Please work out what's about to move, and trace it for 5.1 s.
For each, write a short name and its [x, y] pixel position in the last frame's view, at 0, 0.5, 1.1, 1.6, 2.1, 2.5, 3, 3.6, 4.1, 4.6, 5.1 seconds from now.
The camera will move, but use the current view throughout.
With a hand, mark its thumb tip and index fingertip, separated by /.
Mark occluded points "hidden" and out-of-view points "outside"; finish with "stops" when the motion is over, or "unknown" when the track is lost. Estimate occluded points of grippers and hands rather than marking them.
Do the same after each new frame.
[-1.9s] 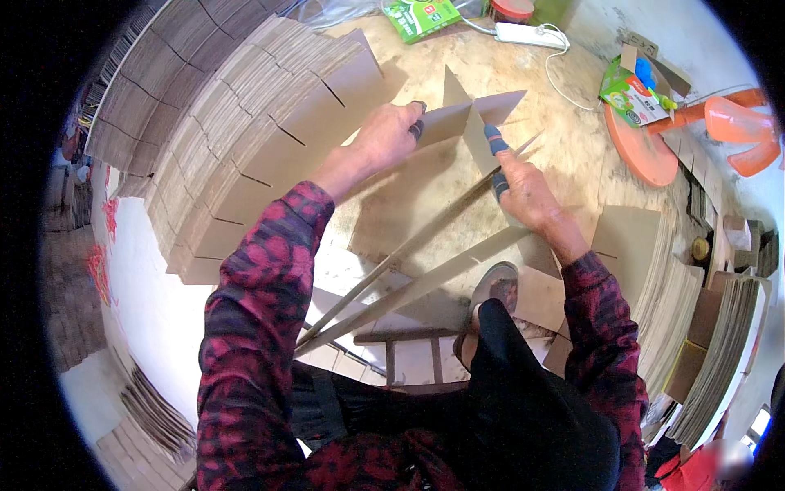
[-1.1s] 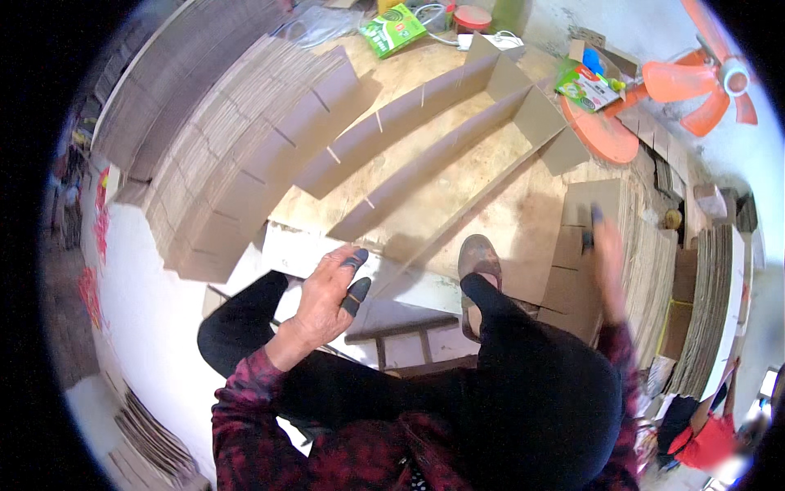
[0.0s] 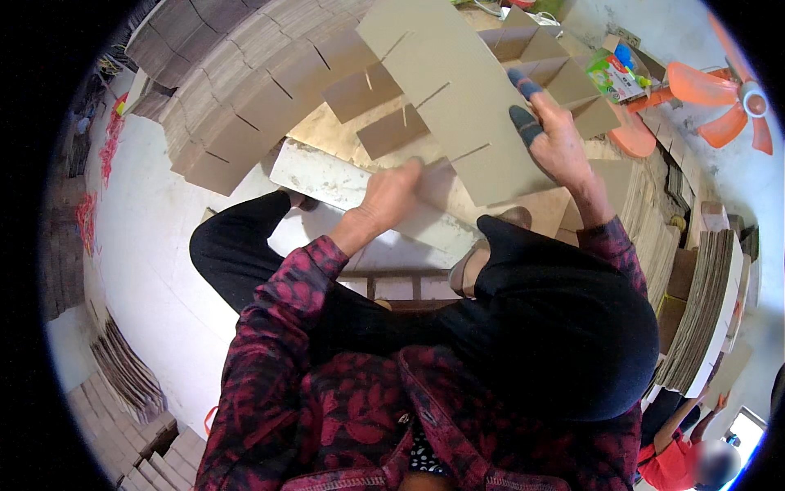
cardboard divider grid: [503, 83] [405, 125] [479, 82] [469, 88] [465, 92] [454, 104] [470, 105] [486, 107] [457, 135] [425, 137] [398, 147]
short slotted cardboard strip: [454, 98] [439, 102] [430, 98] [423, 103] [413, 100] [403, 119] [407, 133] [396, 129] [328, 189] [332, 180] [331, 176]
short slotted cardboard strip: hidden hidden hidden hidden hidden hidden hidden [600, 211] [600, 211] [641, 187] [544, 93]
bunch of short slotted cardboard strips: hidden hidden hidden hidden hidden hidden hidden hidden hidden [647, 188] [515, 112]
left hand: [404, 182]/[410, 175] [405, 183]/[405, 176] [408, 157]/[401, 123] [370, 127]/[361, 98] [343, 110]/[350, 101] [349, 110]/[351, 103] [343, 105]/[348, 88] [443, 173]/[443, 168] [372, 226]/[376, 218] [384, 216]/[380, 213] [388, 213]/[384, 210]
right hand: [515, 114]/[515, 79] [496, 101]/[488, 68] [487, 140]/[482, 96] [486, 160]/[478, 111] [489, 165]/[473, 110] [471, 167]/[464, 159] [446, 165]/[438, 153] [579, 284]/[605, 262] [582, 266]/[592, 252] [649, 235]/[655, 228] [590, 90]/[584, 77]

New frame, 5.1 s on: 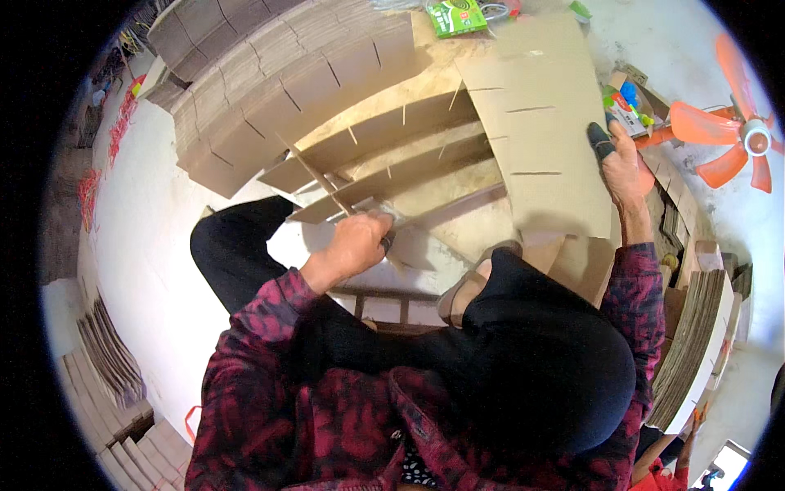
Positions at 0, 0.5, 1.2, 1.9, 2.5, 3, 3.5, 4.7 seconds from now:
cardboard divider grid: [399, 172] [367, 187] [374, 189] [381, 181] [409, 173] [423, 167] [426, 166] [392, 181]
short slotted cardboard strip: [546, 129] [421, 149] [392, 142] [379, 160] [389, 186] stops
bunch of short slotted cardboard strips: [515, 147] [473, 99] [473, 99] [473, 99] [473, 99] [546, 143] [555, 135] [532, 103]
short slotted cardboard strip: hidden hidden hidden hidden hidden hidden [548, 135] [455, 135]
left hand: [383, 235]/[379, 232] [382, 234]/[381, 230] [389, 242]/[390, 232] [386, 237]/[388, 227] [370, 256]/[376, 243] [499, 199]/[509, 180] [431, 232]/[443, 210] [431, 229]/[436, 218]
right hand: [591, 130]/[587, 116] [464, 136]/[453, 99] [445, 143]/[418, 115] [416, 194]/[403, 179] [533, 156]/[537, 130] [561, 149]/[581, 133] [590, 129]/[597, 119] [497, 131]/[477, 100]

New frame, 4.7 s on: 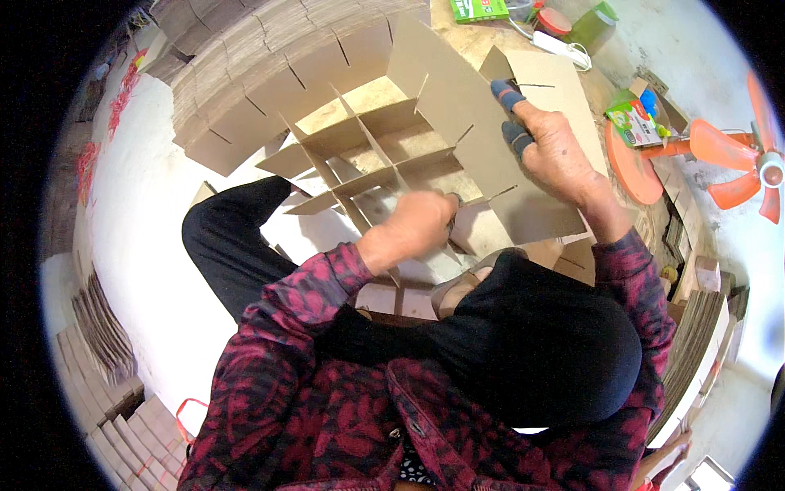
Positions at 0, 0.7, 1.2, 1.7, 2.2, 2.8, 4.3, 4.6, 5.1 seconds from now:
cardboard divider grid: [399, 169] [416, 160] [441, 155] [436, 156] [413, 157] [414, 156] [137, 146] [177, 278] hidden
short slotted cardboard strip: [337, 190] [323, 211] [320, 190] [318, 192] [314, 192] [312, 187] hidden hidden hidden
short slotted cardboard strip: [392, 169] [364, 180] [370, 177] [368, 171] [363, 173] [363, 171] hidden hidden hidden
bunch of short slotted cardboard strips: [558, 104] [545, 154] [631, 195] [585, 262] [585, 262] hidden hidden hidden hidden
short slotted cardboard strip: [472, 129] [428, 163] [424, 163] [430, 157] [417, 151] [420, 151] hidden hidden hidden
short slotted cardboard strip: hidden hidden [626, 194] [638, 222] [525, 113] [478, 125] hidden hidden hidden
long slotted cardboard strip: hidden hidden hidden hidden hidden hidden [260, 104] [260, 104] [333, 36]
left hand: [436, 223]/[443, 212] [394, 237]/[401, 224] [392, 226]/[398, 218] [409, 224]/[422, 209] [469, 215]/[471, 206] [473, 210]/[475, 202] [130, 222]/[113, 214] [175, 301]/[161, 300] [327, 56]/[331, 39]
right hand: [517, 130]/[499, 95] [579, 159]/[591, 139] [662, 218]/[657, 220] [653, 254]/[654, 256] [567, 131]/[566, 94] [517, 163]/[499, 130] [581, 322]/[603, 309] [584, 314]/[602, 302] [566, 201]/[579, 171]

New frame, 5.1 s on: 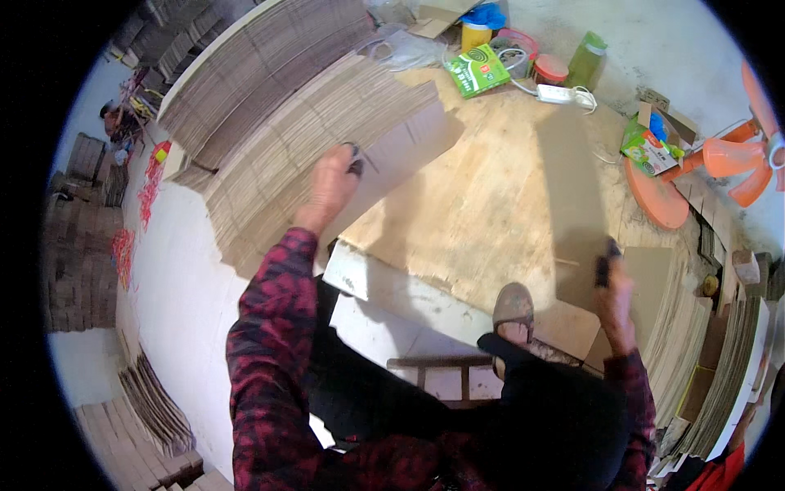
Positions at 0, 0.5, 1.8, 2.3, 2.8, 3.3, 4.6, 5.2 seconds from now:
short slotted cardboard strip: [574, 203] [508, 151] [532, 143] [514, 152] [510, 125] [546, 146] [523, 174] [536, 166]
long slotted cardboard strip: [362, 172] [388, 145] [455, 225] [454, 229] [451, 232] [492, 238] [455, 267] [482, 271]
long slotted cardboard strip: hidden hidden [372, 175] [369, 165] [387, 176] [444, 194] [452, 224] [468, 240]
long slotted cardboard strip: hidden hidden hidden hidden hidden [370, 173] [372, 169] [412, 192]
left hand: [354, 169]/[352, 150] [360, 133]/[357, 127] [483, 194]/[489, 185] [405, 145]/[397, 119] [403, 158]/[402, 152] [470, 176]/[479, 169] [361, 146]/[367, 140] [434, 180]/[441, 173]
right hand: [603, 269]/[611, 239] [544, 219]/[546, 180] [537, 222]/[548, 173] [551, 198]/[551, 165] [545, 202]/[546, 148] [561, 208]/[565, 161] [545, 220]/[544, 176] [564, 228]/[552, 185]

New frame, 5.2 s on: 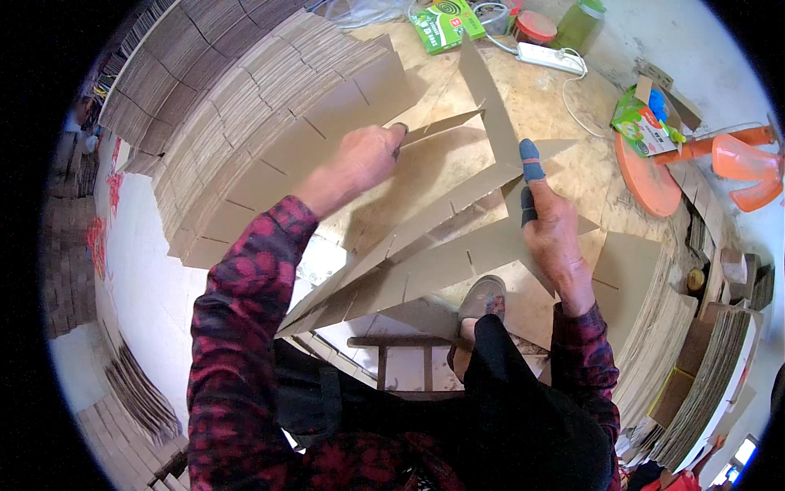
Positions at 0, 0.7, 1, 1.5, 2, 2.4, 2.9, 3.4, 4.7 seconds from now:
short slotted cardboard strip: [503, 141] [489, 153] [563, 131] [592, 146] [598, 154] [583, 156] [600, 182] [584, 161] [583, 135]
long slotted cardboard strip: [429, 270] [429, 280] [478, 239] [489, 230] [505, 247] [438, 277] [442, 277] [532, 226] [514, 233]
long slotted cardboard strip: [411, 233] [415, 238] [462, 186] [456, 185] [467, 188] [395, 220] [394, 219] [383, 220] [485, 178]
long slotted cardboard strip: [356, 166] [362, 161] [388, 136] [429, 130] [434, 133] [365, 169] [362, 169] [351, 171] [462, 123]
short slotted cardboard strip: hidden [592, 345] [592, 345] [592, 345] [682, 351] [467, 274] [459, 265] [415, 247] [374, 245]
left hand: [383, 151]/[392, 141] [435, 159]/[452, 141] [369, 308]/[371, 273] [375, 292]/[372, 260] [400, 278]/[404, 271] [416, 278]/[412, 269] [419, 271]/[417, 268] [417, 277]/[418, 269] [342, 183]/[346, 175]
right hand: [538, 215]/[527, 163] [513, 208]/[503, 162] [585, 136]/[577, 121] [611, 343]/[635, 320] [635, 372]/[652, 365] [545, 255]/[558, 207] [508, 241]/[513, 191] [483, 249]/[480, 205] [485, 281]/[475, 264]

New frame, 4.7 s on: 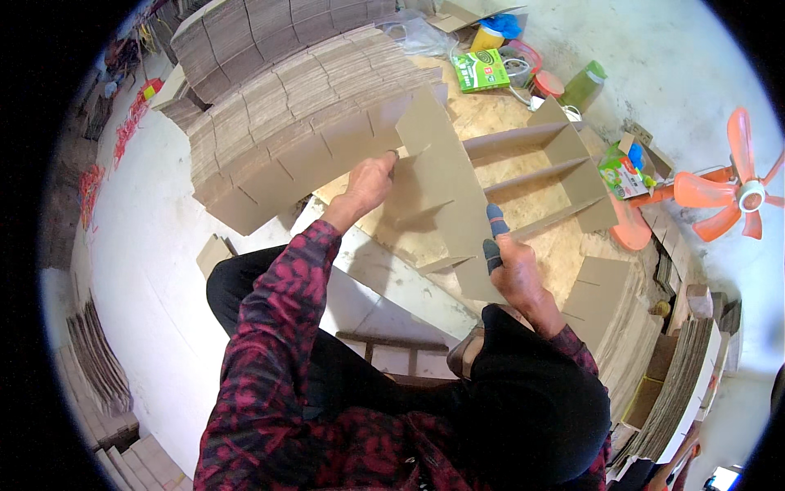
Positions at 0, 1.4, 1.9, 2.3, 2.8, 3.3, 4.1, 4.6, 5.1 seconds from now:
short slotted cardboard strip: [574, 166] [527, 164] [566, 204] [551, 187] [556, 196] [554, 197] hidden hidden [529, 198]
long slotted cardboard strip: [515, 233] [484, 257] [458, 275] [455, 280] [447, 278] [446, 274] [471, 277] stops
long slotted cardboard strip: [497, 190] [459, 215] [423, 233] [412, 240] [398, 242] [423, 232] [430, 234] [420, 235] [429, 234]
long slotted cardboard strip: [485, 147] [431, 177] [391, 194] [370, 199] [366, 198] [399, 188] [400, 191] [384, 195] [397, 193]
short slotted cardboard strip: [448, 190] [371, 243] [373, 245] [355, 233] [360, 240] [358, 230] [356, 258] [350, 256] [348, 255]
short slotted cardboard strip: hidden [601, 232] [496, 206] [454, 207] [440, 212] [429, 225] [394, 233] stops
short slotted cardboard strip: hidden [584, 277] [555, 250] [510, 212] [510, 212] [510, 212] [542, 237] [498, 230] [446, 221]
left hand: [384, 172]/[389, 166] [418, 274]/[420, 268] [418, 283]/[417, 278] [419, 286]/[420, 279] [420, 288]/[424, 278] [407, 289]/[407, 277] [436, 281]/[438, 273] stops
right hand: [494, 261]/[489, 245] [611, 294]/[610, 294] [556, 253]/[563, 221] [528, 246]/[522, 205] [515, 248]/[484, 210] [484, 261]/[470, 249] [552, 197]/[548, 177] [510, 192]/[498, 164] [474, 245]/[464, 233]

